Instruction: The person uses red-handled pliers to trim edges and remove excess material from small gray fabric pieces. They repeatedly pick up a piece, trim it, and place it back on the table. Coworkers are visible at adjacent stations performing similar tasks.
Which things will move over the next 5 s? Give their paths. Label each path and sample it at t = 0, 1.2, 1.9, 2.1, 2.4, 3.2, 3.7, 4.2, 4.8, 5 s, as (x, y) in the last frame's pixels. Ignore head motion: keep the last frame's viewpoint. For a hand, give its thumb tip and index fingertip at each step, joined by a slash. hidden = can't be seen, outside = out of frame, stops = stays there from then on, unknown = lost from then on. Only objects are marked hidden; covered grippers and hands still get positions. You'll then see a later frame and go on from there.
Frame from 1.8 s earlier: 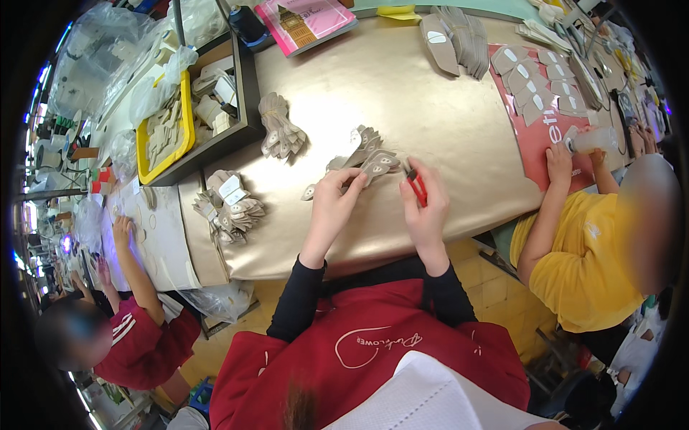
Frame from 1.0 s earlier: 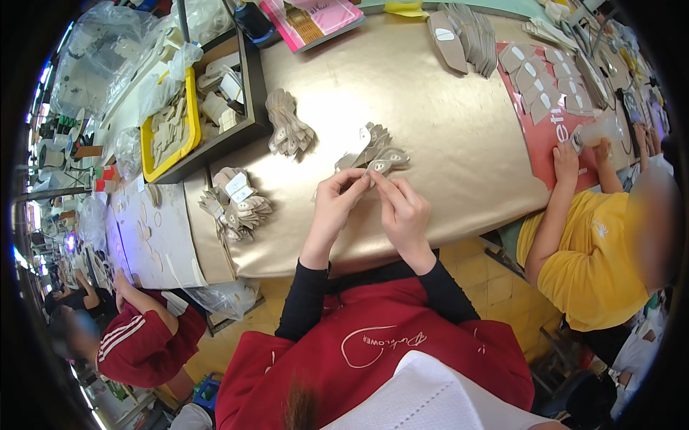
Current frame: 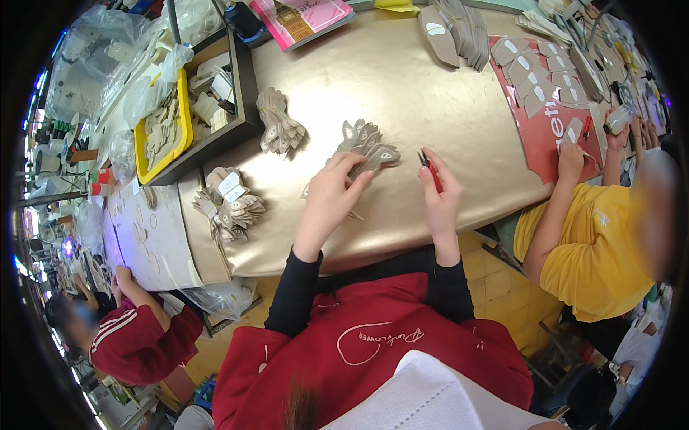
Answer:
red-handled pliers: (432, 172) (377, 183) (379, 179) (384, 185) (415, 176) (418, 183) (393, 185) (380, 176) (402, 183) (389, 190)
left hand: (368, 175)/(362, 165) (357, 174)/(361, 169) (353, 174)/(360, 169) (349, 173)/(355, 171) (351, 180)/(346, 196) (368, 176)/(367, 160) (366, 174)/(362, 172) (360, 170)/(365, 171) stops
right hand: (421, 167)/(424, 150) (376, 185)/(371, 165) (372, 185)/(361, 166) (381, 182)/(374, 165) (403, 170)/(415, 149) (404, 176)/(409, 159) (388, 184)/(384, 166) (380, 181)/(370, 163) (397, 182)/(392, 162) (390, 192)/(380, 175)

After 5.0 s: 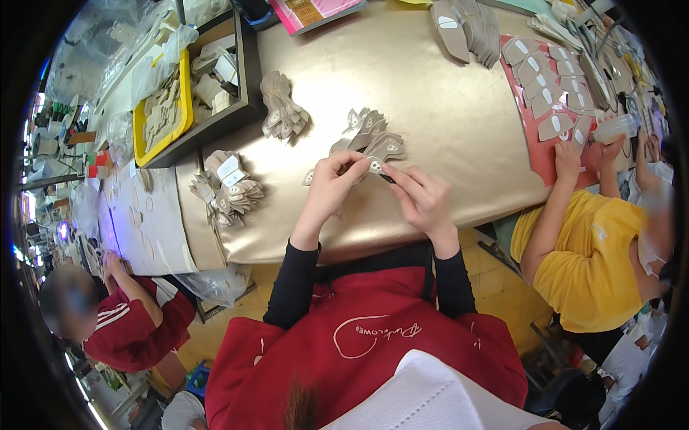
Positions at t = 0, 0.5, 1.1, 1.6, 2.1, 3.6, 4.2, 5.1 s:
red-handled pliers: (392, 182) (401, 181) (411, 154) (416, 165) (386, 166) (412, 168) (407, 160) (380, 171)
left hand: (366, 161)/(368, 166) (365, 161)/(365, 169) (360, 178)/(362, 168) (371, 166)/(370, 162) (360, 160)/(365, 165) (362, 161)/(363, 152) (365, 176)/(366, 172) (363, 160)/(366, 161)
right hand: (393, 184)/(384, 165) (402, 186)/(376, 175) (403, 153)/(410, 146) (399, 158)/(399, 145) (384, 172)/(382, 150) (408, 164)/(404, 148) (398, 158)/(403, 147) (379, 175)/(375, 153)

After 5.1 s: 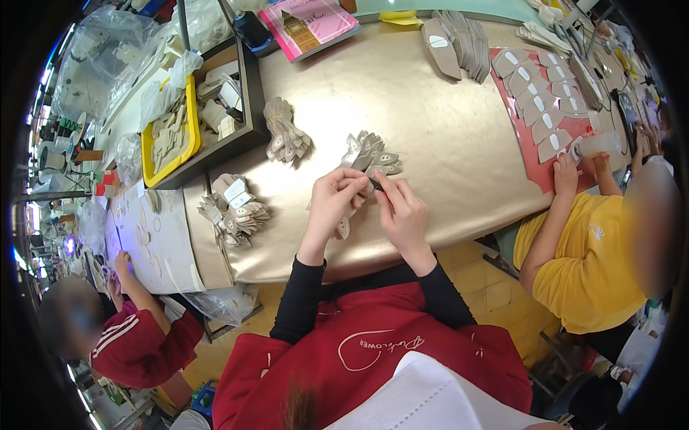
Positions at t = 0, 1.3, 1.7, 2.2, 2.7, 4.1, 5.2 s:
red-handled pliers: (380, 187) (373, 185) (379, 190) (457, 177) (405, 164) (377, 183) (408, 177)
left hand: (363, 178)/(366, 178) (361, 180)/(362, 178) (362, 180)/(363, 176) (354, 191)/(357, 186) (359, 195)/(373, 182) (363, 176)/(370, 175) (368, 199)/(358, 197)
right hand: (379, 191)/(374, 170) (375, 192)/(368, 169) (381, 191)/(372, 174) (445, 172)/(451, 156) (396, 161)/(401, 154) (374, 188)/(369, 165) (399, 175)/(404, 161)

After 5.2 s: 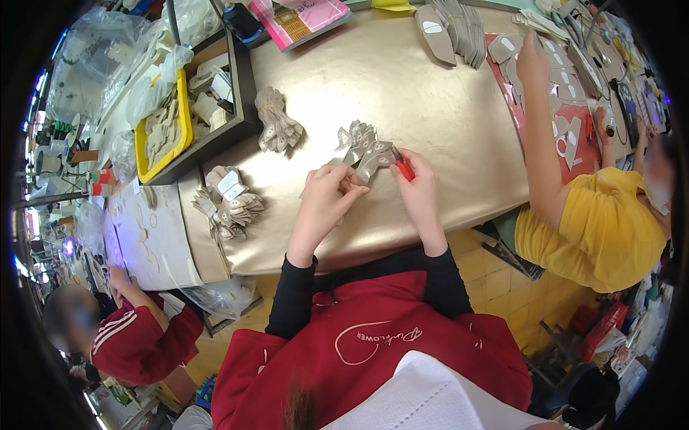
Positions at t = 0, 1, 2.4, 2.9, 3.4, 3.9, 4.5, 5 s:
red-handled pliers: (404, 167) (368, 177) (404, 164) (413, 179) (412, 190) (374, 175) (389, 183) (399, 158)
left hand: (362, 190)/(353, 188) (354, 167)/(359, 166) (368, 179)/(362, 152) (369, 175)/(363, 161) (368, 171)/(364, 170) (357, 166)/(365, 171) (360, 164)/(369, 171) (367, 175)/(365, 172)
right hand: (395, 165)/(399, 150) (368, 182)/(363, 159) (394, 159)/(397, 148) (399, 175)/(402, 159) (398, 185)/(399, 166) (376, 178)/(369, 159) (387, 178)/(378, 162) (391, 156)/(396, 145)

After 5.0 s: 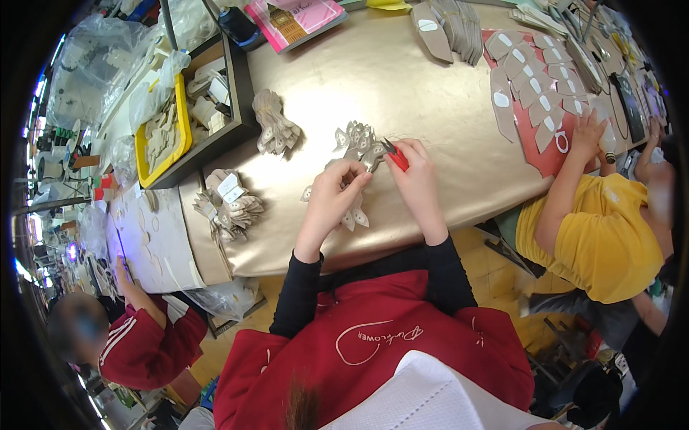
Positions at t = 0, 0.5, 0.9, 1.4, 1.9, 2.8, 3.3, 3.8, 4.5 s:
red-handled pliers: (397, 157) (407, 177) (372, 173) (369, 169) (409, 167) (412, 169) (371, 178) (379, 181) (386, 163)
left hand: (365, 175)/(364, 172) (361, 171)/(362, 168) (356, 165)/(362, 164) (362, 176)/(361, 164) (354, 165)/(359, 178) (365, 174)/(363, 168) (356, 166)/(359, 170) (356, 166)/(361, 170) (351, 177)/(353, 163)
right hand: (390, 156)/(395, 145) (393, 172)/(395, 156) (373, 177)/(366, 157) (371, 175)/(364, 153) (405, 163)/(404, 145) (397, 165)/(400, 156) (374, 183)/(365, 162) (383, 182)/(369, 164) (380, 163)/(385, 154)

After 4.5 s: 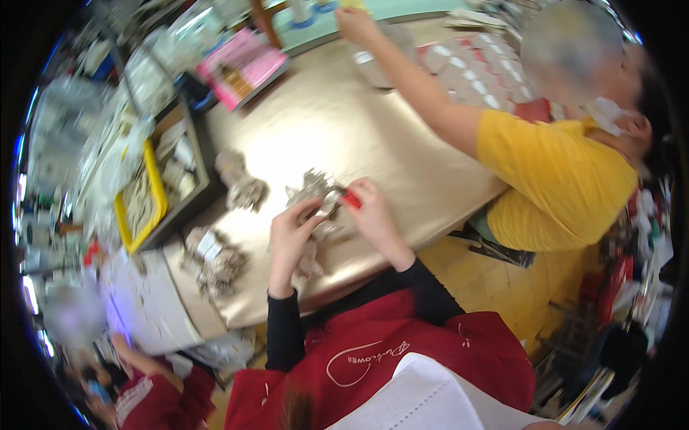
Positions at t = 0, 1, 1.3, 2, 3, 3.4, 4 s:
red-handled pliers: (349, 198) (355, 200) (354, 212) (335, 211) (344, 216) (375, 199) (362, 217)
left hand: (318, 217)/(318, 204) (320, 213)/(320, 212) (321, 207)/(325, 211) (318, 209)/(324, 210) (320, 213)/(325, 214) stops
right hand: (342, 199)/(346, 189) (340, 204)/(346, 191) (344, 213)/(339, 194) (341, 214)/(324, 201) (338, 216)/(335, 207) (358, 201)/(359, 188) (352, 219)/(350, 208)

